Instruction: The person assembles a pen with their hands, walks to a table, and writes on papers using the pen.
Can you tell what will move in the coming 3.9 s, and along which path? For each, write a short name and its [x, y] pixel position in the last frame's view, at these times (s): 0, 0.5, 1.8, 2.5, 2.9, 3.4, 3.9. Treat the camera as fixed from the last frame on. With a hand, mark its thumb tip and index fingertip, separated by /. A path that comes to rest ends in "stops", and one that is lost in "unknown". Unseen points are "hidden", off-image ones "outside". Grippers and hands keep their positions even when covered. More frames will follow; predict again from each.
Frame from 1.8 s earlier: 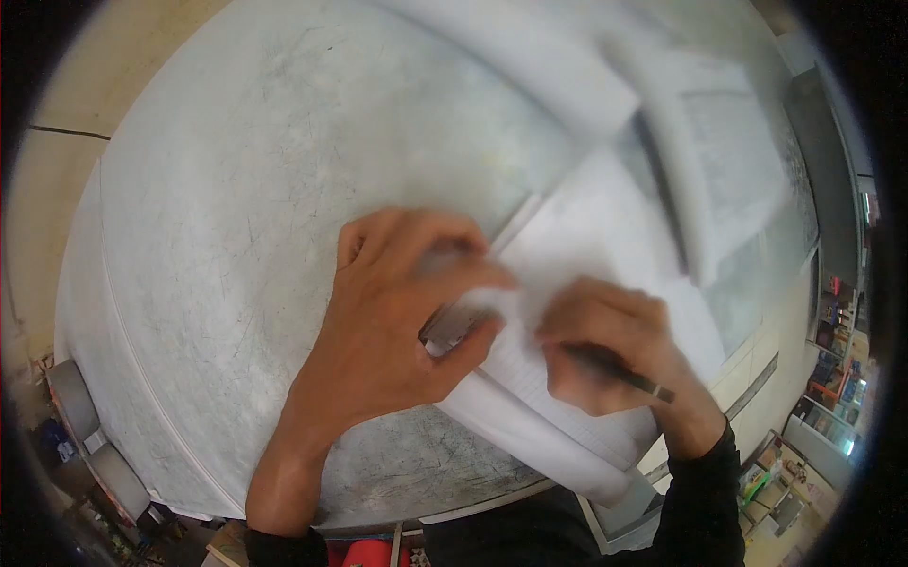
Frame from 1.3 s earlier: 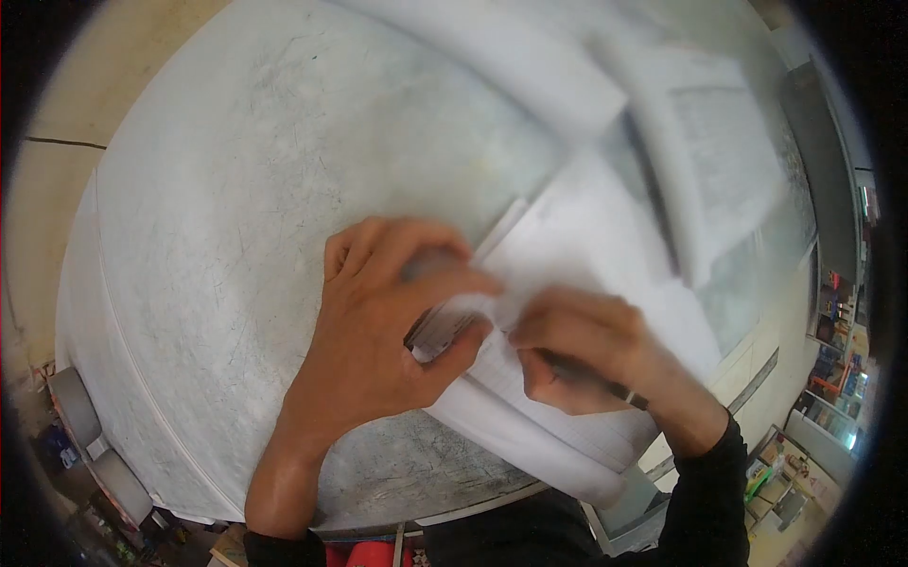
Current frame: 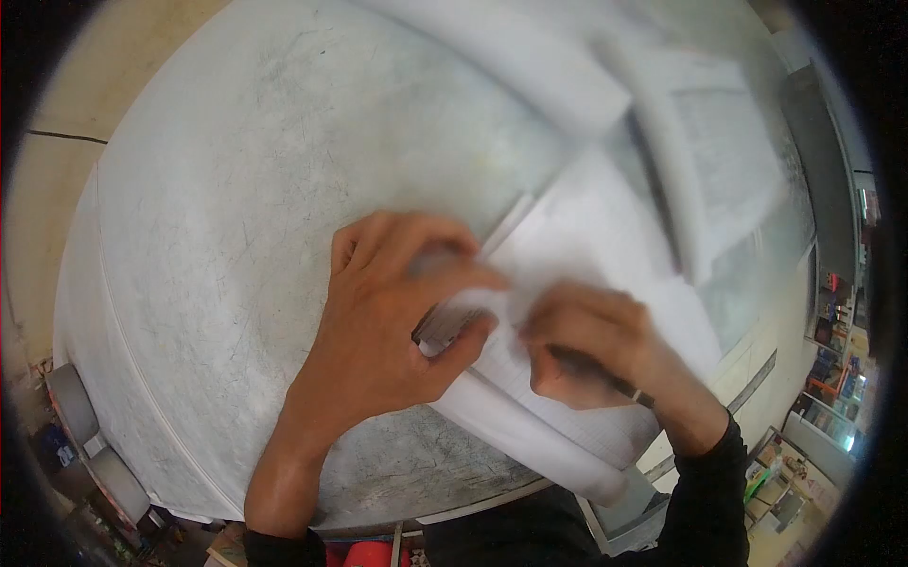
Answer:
black pen with a metal band: [590, 370] [596, 368] [604, 365] [602, 358] [598, 352] [597, 350] [609, 357]
right hand: [538, 349]/[547, 344] [540, 349]/[549, 343] [546, 343]/[560, 337] [545, 334]/[552, 329] [544, 330]/[548, 320] [546, 324]/[547, 313] [555, 331]/[557, 322]

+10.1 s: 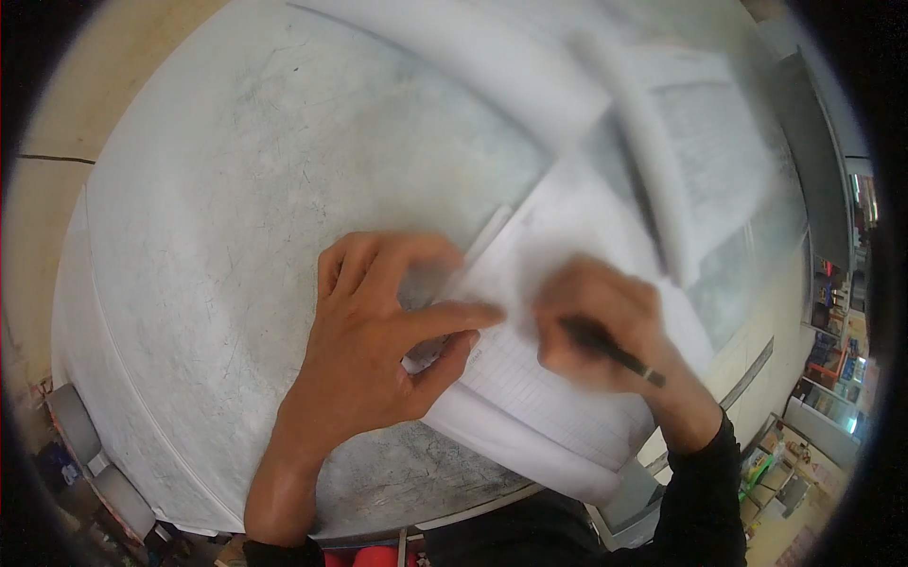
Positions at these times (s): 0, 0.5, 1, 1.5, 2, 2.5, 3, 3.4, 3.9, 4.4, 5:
black pen with a metal band: [606, 347] [607, 346] [607, 345] [610, 346] [611, 342] [631, 334] [618, 366] [584, 395] [571, 399] [558, 407] [555, 409]
right hand: [549, 322]/[552, 314] [550, 323]/[556, 314] [551, 322]/[557, 313] [553, 323]/[558, 316] [553, 315]/[558, 307] [562, 308]/[569, 303] [548, 344]/[552, 338] [528, 383]/[520, 376] [518, 384]/[508, 371] [507, 398]/[507, 390] [506, 403]/[514, 398]

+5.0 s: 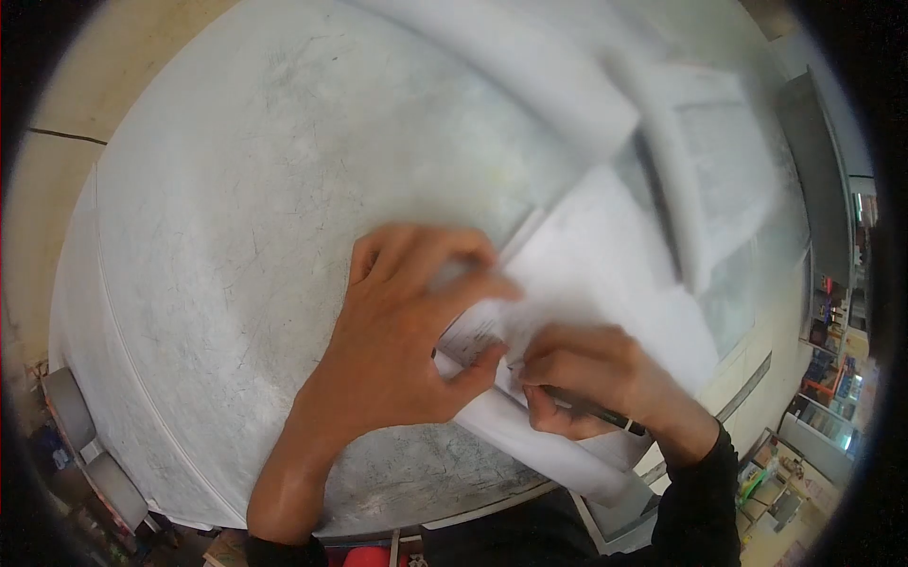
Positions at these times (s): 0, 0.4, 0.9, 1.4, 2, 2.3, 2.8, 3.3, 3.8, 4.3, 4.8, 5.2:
black pen with a metal band: [582, 404] [575, 407] [577, 403] [581, 404] [582, 407] [582, 400] [585, 400] [579, 402] [590, 396] [615, 379] stops
right hand: [532, 399]/[544, 392] [532, 400]/[543, 393] [532, 391]/[542, 387] [534, 396]/[546, 390] [534, 396]/[545, 388] [536, 392]/[548, 385] [543, 418]/[557, 392] [530, 411]/[546, 393] [536, 389]/[554, 382] [561, 367]/[559, 355] stops

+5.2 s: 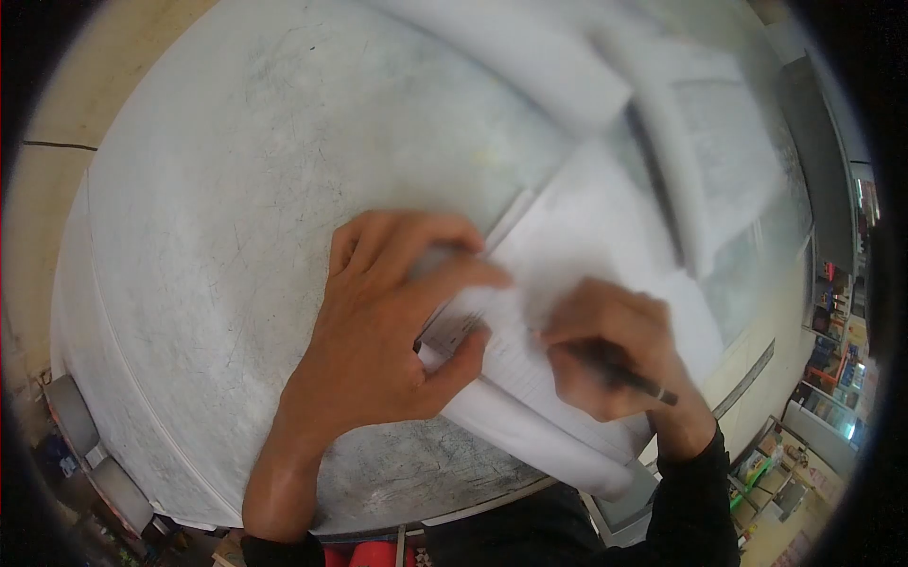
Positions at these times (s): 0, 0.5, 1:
left hand: [463, 337]/[492, 290] [481, 338]/[492, 290] [480, 339]/[490, 289]

